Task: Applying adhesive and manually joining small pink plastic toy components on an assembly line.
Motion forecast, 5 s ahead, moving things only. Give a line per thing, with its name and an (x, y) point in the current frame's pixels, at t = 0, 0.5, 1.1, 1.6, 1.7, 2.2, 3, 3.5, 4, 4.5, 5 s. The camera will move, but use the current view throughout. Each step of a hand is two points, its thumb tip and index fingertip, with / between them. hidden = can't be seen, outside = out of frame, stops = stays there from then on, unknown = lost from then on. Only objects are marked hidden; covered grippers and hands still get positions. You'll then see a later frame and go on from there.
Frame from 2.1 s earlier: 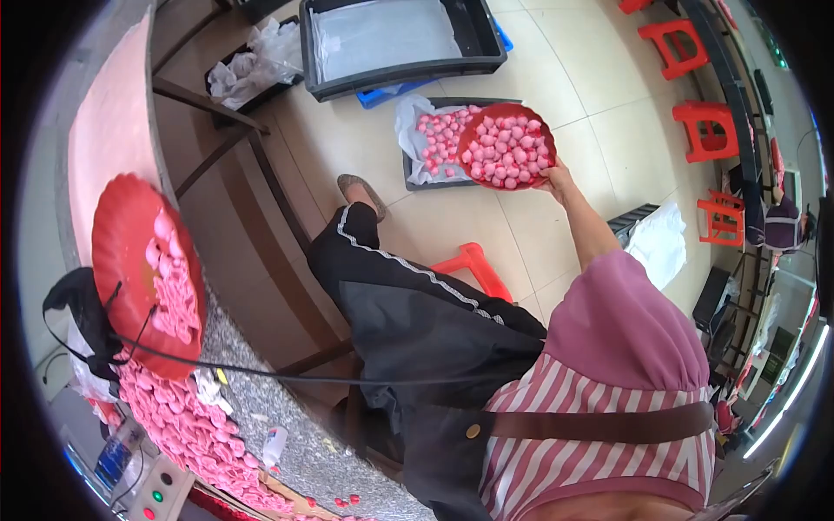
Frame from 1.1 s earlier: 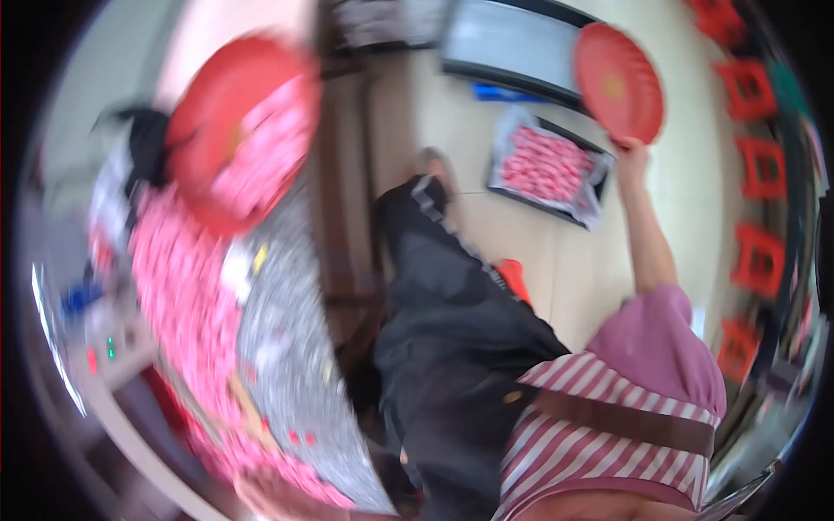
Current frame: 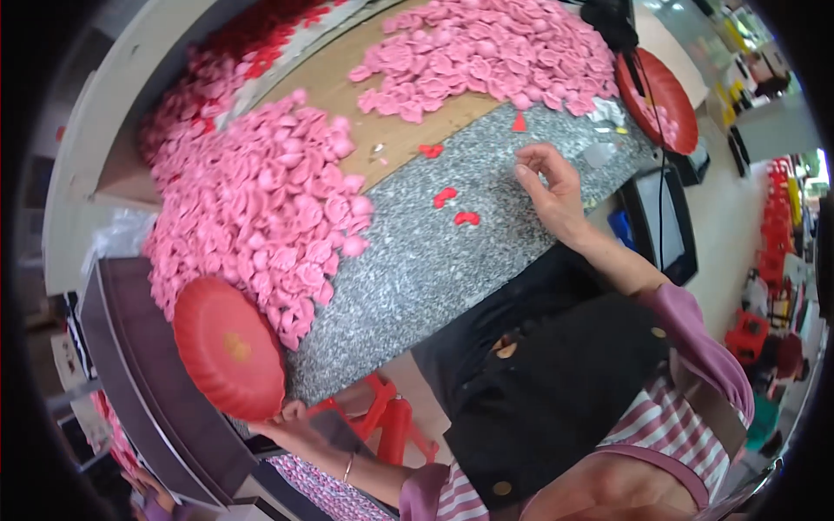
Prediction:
small translucent glue bottle: (598, 155) (598, 155) (594, 135) stops
red plastic toy feet piece: (431, 151) (431, 151) (431, 152) (471, 157) (457, 151) (470, 156) (494, 165) (486, 156) (501, 170) (496, 181) (492, 190)
hollow pink toy shell half: hidden hidden hidden hidden hidden hidden hidden (458, 176) (452, 189) (474, 189) (479, 200)
left hand: (251, 425)/(260, 406) (393, 252)/(385, 247) (426, 160)/(422, 148) (460, 169)/(462, 157) (447, 170)/(447, 157) (336, 164)/(329, 151) (341, 145)/(332, 127) (456, 182)/(449, 162) (453, 192)/(450, 174) (473, 193)/(471, 180) (481, 203)/(478, 189)
right hand: (515, 177)/(515, 162) (604, 203)/(618, 201) (581, 156)/(587, 131) (477, 164)/(471, 144) (467, 163)/(459, 149) (490, 170)/(473, 157) (495, 173)/(480, 157) (491, 161)/(474, 141) (507, 173)/(486, 154) (497, 192)/(486, 171) (493, 197)/(481, 184)

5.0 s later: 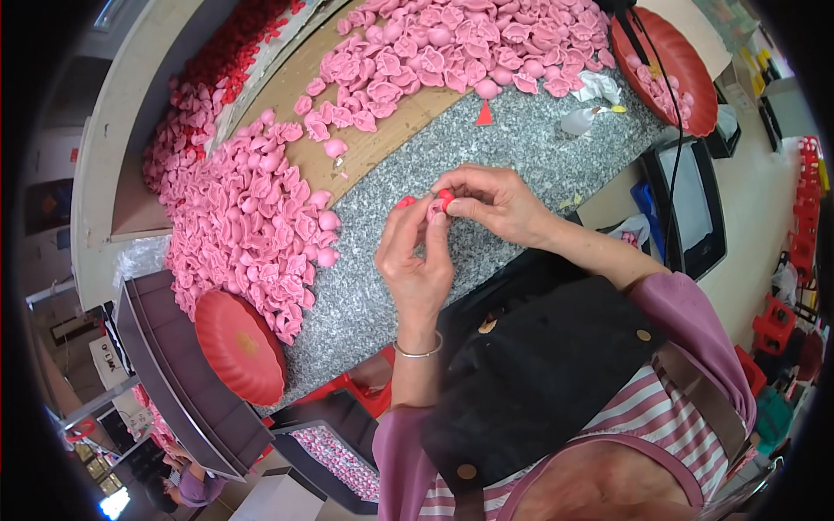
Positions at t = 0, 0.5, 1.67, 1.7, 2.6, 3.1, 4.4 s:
small translucent glue bottle: (577, 122) (577, 122) (517, 182) (517, 183) (488, 201) stops
red plastic toy feet piece: (444, 201) (456, 188) (423, 226) stops
hollow pink toy shell half: (435, 208) (446, 198) (419, 211) (418, 211) (427, 212) (430, 212) (436, 217)
left hand: (438, 212)/(434, 197) (458, 211)/(448, 184) (429, 233)/(406, 195) (427, 233)/(405, 195) (426, 234)/(418, 195) (429, 234)/(421, 196) (427, 236)/(423, 203)
right hand: (450, 205)/(437, 191) (460, 196)/(445, 179) (514, 207)/(506, 164) (513, 208)/(505, 165) (488, 226)/(481, 192) stops

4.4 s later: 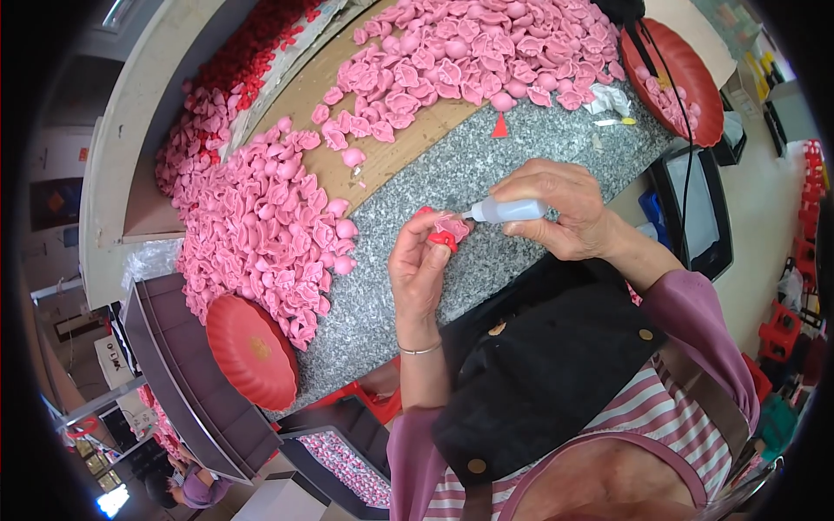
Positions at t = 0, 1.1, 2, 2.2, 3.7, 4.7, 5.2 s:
red plastic toy feet piece: (443, 240) (429, 239) (428, 238) (427, 239) (424, 239) (425, 248) (429, 250)
hollow pink toy shell half: (452, 228) (432, 224) (431, 223) (431, 224) (429, 225) (440, 240) (443, 242)
left hand: (444, 246)/(440, 214) (435, 247)/(418, 216) (430, 245)/(417, 209) (431, 247)/(417, 211) (427, 249)/(410, 212) (416, 253)/(433, 214) (418, 257)/(436, 217)
right hand: (505, 235)/(502, 199) (506, 236)/(503, 204) (504, 244)/(501, 212) (503, 243)/(499, 211) (506, 231)/(504, 209) (505, 211)/(495, 184) (506, 213)/(498, 186)

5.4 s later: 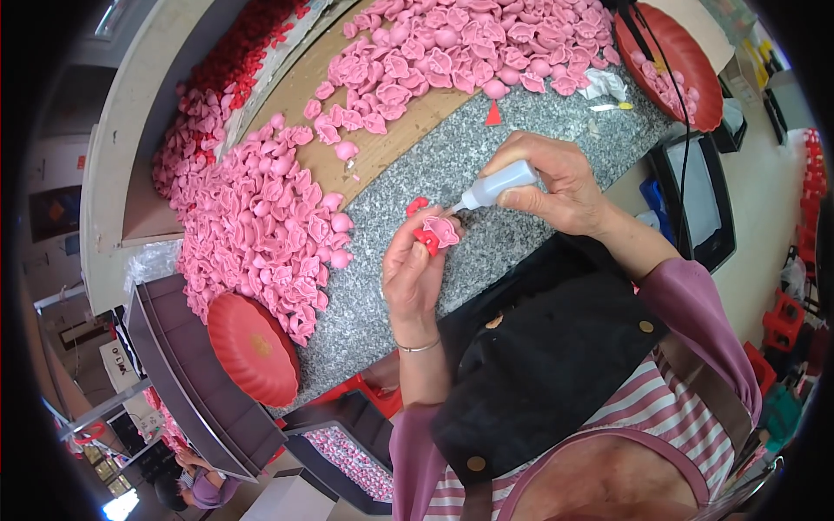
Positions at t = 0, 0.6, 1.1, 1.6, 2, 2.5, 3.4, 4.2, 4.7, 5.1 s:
small translucent glue bottle: (499, 185) (500, 184) (507, 180) (506, 181) (506, 185) (508, 191) (509, 196) (507, 197) (507, 201) (560, 148)
hollow pink toy shell half: (440, 232) (442, 234) (438, 232) (435, 230) (432, 229) (425, 224) (425, 215) (426, 211) (436, 212) (424, 213)
left hand: (416, 248)/(430, 206) (417, 249)/(433, 208) (416, 250)/(430, 207) (411, 247)/(426, 204) (409, 245)/(421, 202) (404, 241)/(415, 201) (423, 239)/(410, 206) (425, 234)/(410, 202) (433, 235)/(416, 200) (424, 234)/(407, 204)
right hand: (500, 201)/(490, 173) (501, 200)/(491, 173) (507, 196)/(499, 171) (507, 195)/(499, 172) (507, 199)/(499, 174) (508, 205)/(499, 180) (508, 214)/(502, 183) (509, 213)/(502, 184) (509, 219)/(500, 192) (559, 167)/(553, 124)

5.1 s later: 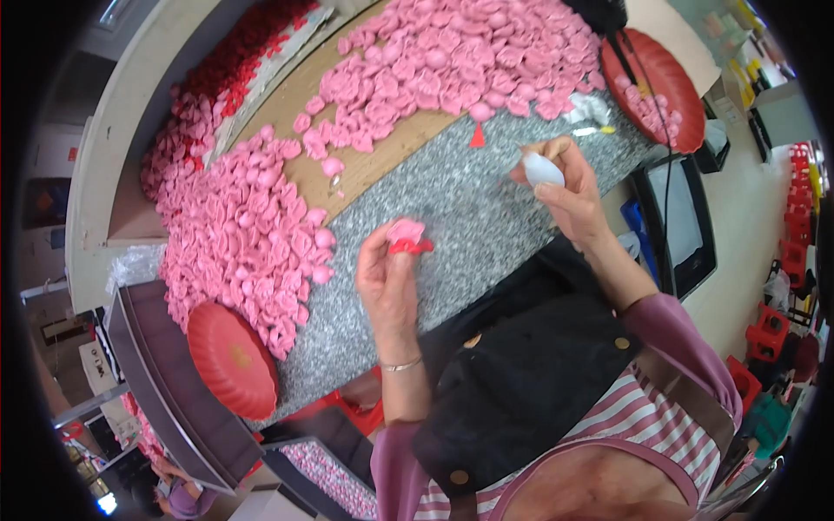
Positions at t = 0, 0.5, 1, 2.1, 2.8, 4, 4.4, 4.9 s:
small translucent glue bottle: (541, 171) (558, 158) stops
red plastic toy feet piece: (405, 247) (366, 255) (365, 260) (404, 255) (423, 253) (416, 247) (418, 201) (414, 201)
hollow pink toy shell half: (405, 232) (365, 240) (364, 243) (408, 242) (425, 244) (413, 242) (413, 199) (408, 203)
rounded pink toy shell half: hidden hidden hidden (444, 214) (431, 237) (424, 256) (417, 214) (413, 216)
left hand: (405, 253)/(390, 222) (363, 264)/(345, 235) (360, 267)/(344, 234) (402, 261)/(392, 230) (427, 258)/(410, 228) (434, 263)/(406, 233) (407, 229)/(391, 201) (401, 232)/(388, 216)
right hand: (539, 189)/(535, 147) (542, 187)/(563, 158) (450, 119)/(447, 104) (458, 221)/(446, 206) (446, 247)/(428, 227) (441, 251)/(434, 244) (442, 202)/(435, 201) (439, 204)/(430, 202)

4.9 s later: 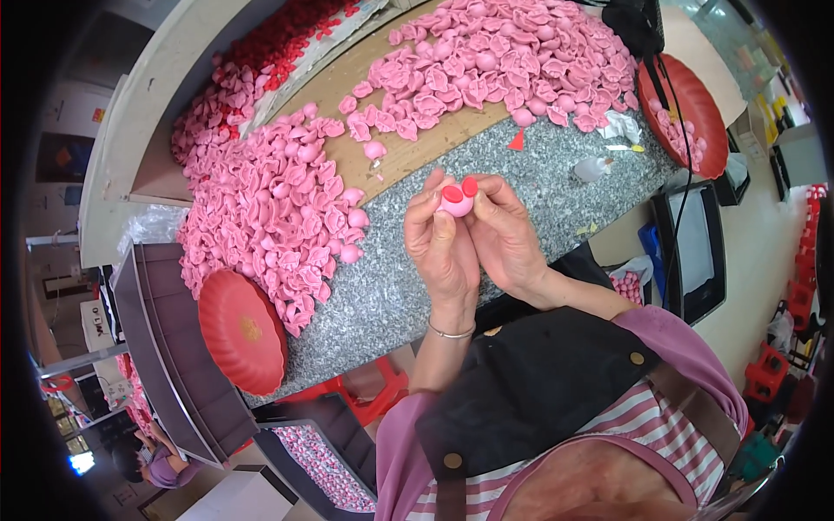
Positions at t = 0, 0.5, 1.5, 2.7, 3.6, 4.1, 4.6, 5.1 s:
red plastic toy feet piece: (460, 190) (450, 198) (431, 204) (413, 238) (442, 262) (454, 251) hidden hidden
hollow pink toy shell half: (453, 191) (445, 196) (427, 204) (424, 228) (445, 249) hidden hidden hidden
rounded pink toy shell half: (457, 204) (448, 211) (431, 217) (429, 234) (451, 248) (460, 237) hidden hidden
left hand: (444, 218)/(434, 200) (434, 224)/(425, 207) (417, 228)/(406, 212) (429, 244)/(410, 226) (461, 258)/(441, 245) (468, 251)/(452, 239) (398, 284)/(374, 287) (303, 313)/(269, 319)
right hand: (483, 196)/(474, 193) (471, 202)/(464, 201) (451, 216)/(444, 206) (437, 249)/(428, 223) (450, 251)/(438, 230) (467, 248)/(445, 221) (420, 264)/(397, 229) (289, 323)/(284, 286)

